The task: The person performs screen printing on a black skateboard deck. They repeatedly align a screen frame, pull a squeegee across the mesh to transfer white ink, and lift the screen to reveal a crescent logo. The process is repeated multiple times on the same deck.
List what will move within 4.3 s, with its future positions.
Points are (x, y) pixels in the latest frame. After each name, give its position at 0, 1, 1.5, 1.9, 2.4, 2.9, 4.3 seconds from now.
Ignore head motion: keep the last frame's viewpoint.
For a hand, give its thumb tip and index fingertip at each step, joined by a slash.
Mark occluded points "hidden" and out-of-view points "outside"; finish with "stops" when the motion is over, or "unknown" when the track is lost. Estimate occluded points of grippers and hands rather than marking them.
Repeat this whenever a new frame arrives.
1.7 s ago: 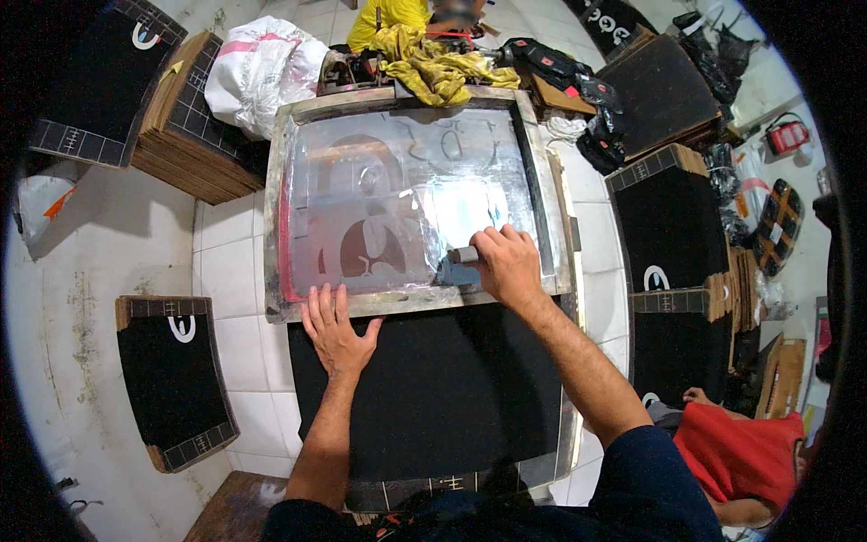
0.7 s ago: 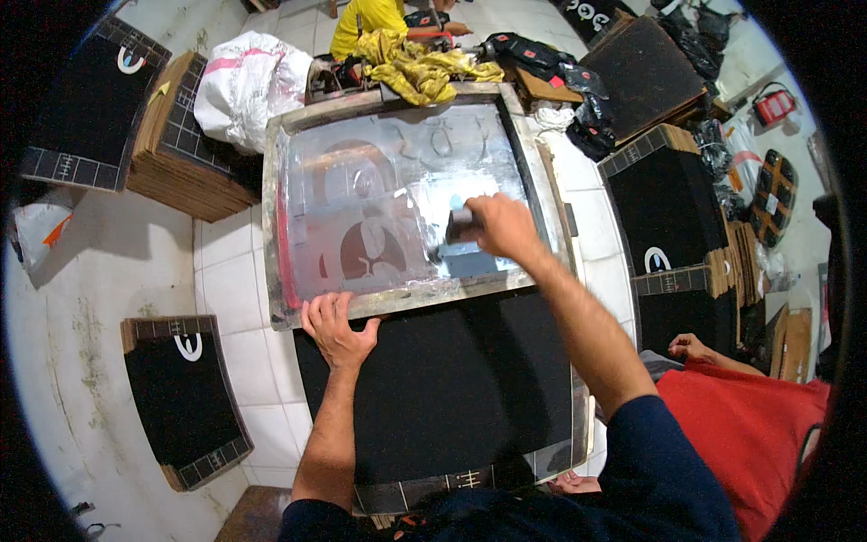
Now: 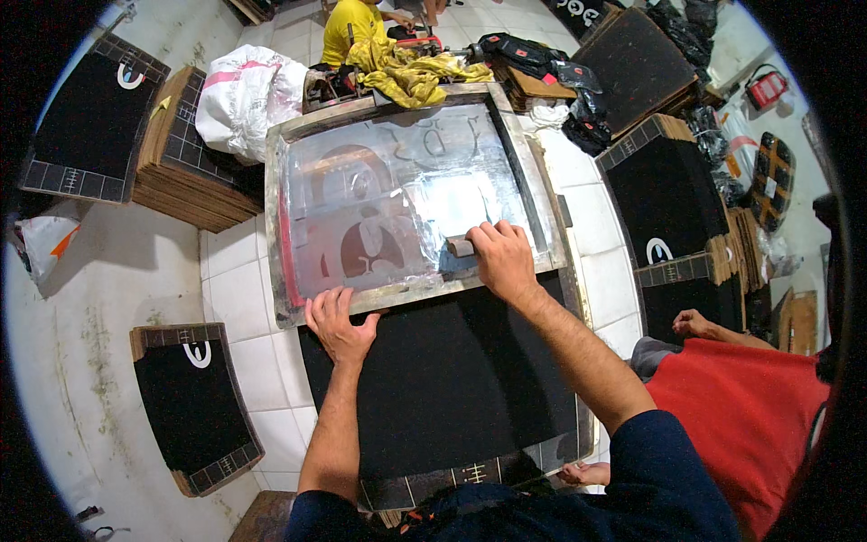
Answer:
wooden screen printing frame: (409, 198) (400, 202) (374, 139) (327, 30) (366, 14) (339, 34) (349, 50)
small squeegee: (466, 245) (451, 194) (505, 110) (508, 8) outside outside hidden
board with black printed fabric: hidden hidden hidden hidden (357, 373) (260, 435) (437, 328)
left hand: (375, 309)/(350, 288) (376, 315)/(349, 294) (316, 228)/(259, 193) (335, 425)/(336, 426) (371, 478)/(367, 473) (216, 532)/(218, 536) (352, 451)/(342, 454)
right hand: (484, 251)/(476, 243) (466, 197)/(460, 179) (473, 128)/(514, 96) outside outside outside outside

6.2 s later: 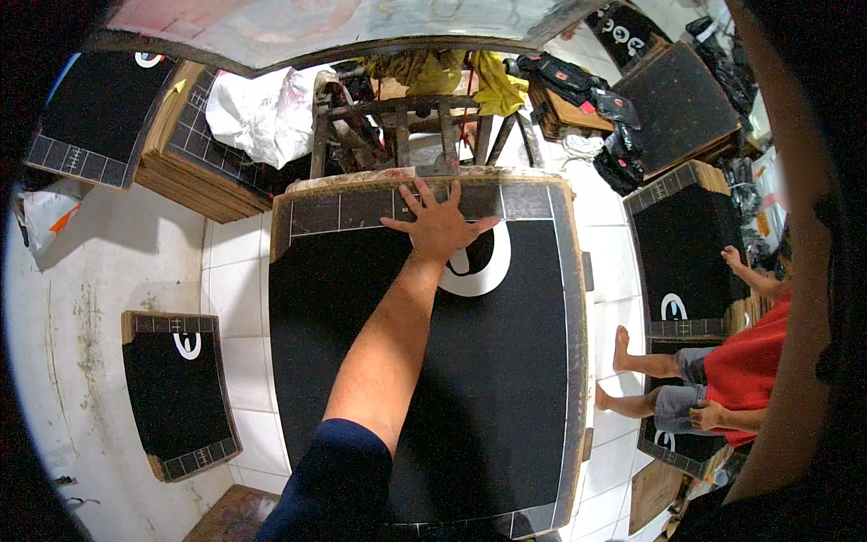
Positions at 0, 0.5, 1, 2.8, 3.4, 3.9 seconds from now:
wooden screen printing frame: hidden hidden (327, 61) (411, 242) (407, 235) (400, 237)
small squeegee: hidden hidden hidden (462, 296) (470, 253) (469, 302)
board with black printed fabric: (427, 352) (438, 377) (414, 405) stops
left hand: (499, 221)/(453, 182) (522, 284)/(501, 237) (561, 360)/(544, 309) (364, 365)/(333, 333) (365, 356)/(339, 330) (367, 357)/(340, 330)

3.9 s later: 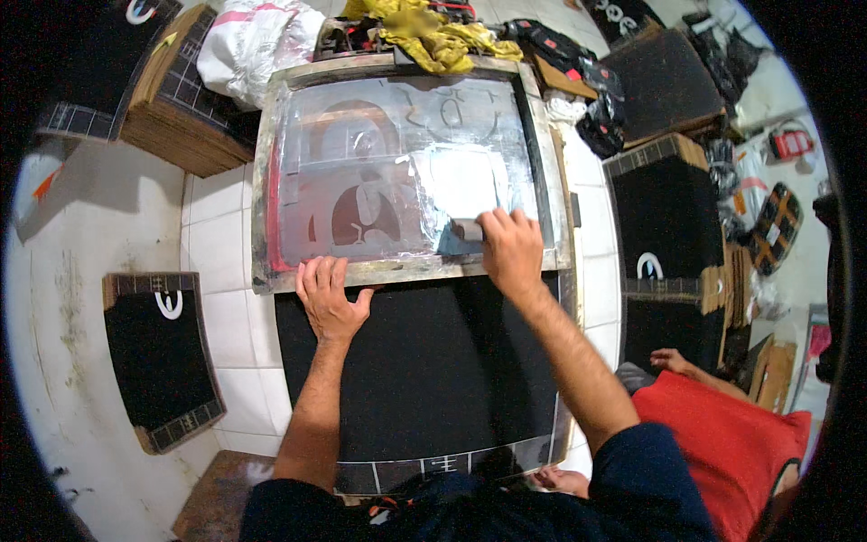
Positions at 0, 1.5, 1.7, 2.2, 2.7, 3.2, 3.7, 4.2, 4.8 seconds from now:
wooden screen printing frame: (404, 171) (378, 176) (358, 135) outside outside outside outside (413, 12) outside
small squeegee: (470, 230) (487, 247) (537, 150) (559, 66) outside outside outside outside hidden
board with black printed fabric: hidden hidden hidden hidden (351, 362) (246, 408) (149, 516) (323, 346) (426, 314)
left hand: (367, 288)/(344, 259) (374, 284)/(343, 258) (346, 208)/(287, 157) (312, 424)/(308, 432) (350, 460)/(347, 457) (219, 464)/(221, 464) unknown
right hand: (490, 228)/(484, 216) (503, 266)/(500, 235) (516, 156)/(562, 138) outside unknown

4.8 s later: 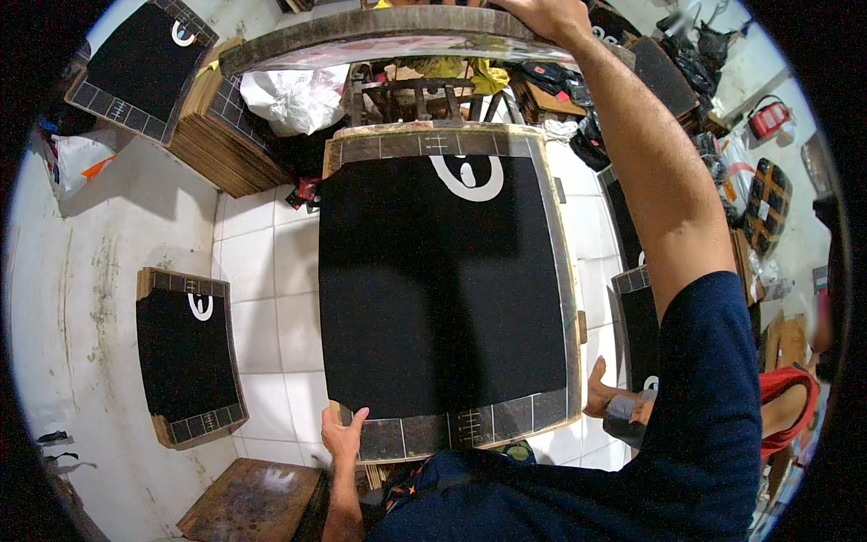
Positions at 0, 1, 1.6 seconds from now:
wooden screen printing frame: (406, 38) (434, 127) (424, 165)
small squeegee: hidden (498, 146) (473, 188)
left hand: (365, 410)/(337, 409) (268, 193)/(291, 189) (384, 260)/(356, 226)
right hand: outside (479, 153)/(503, 137) (488, 196)/(481, 182)

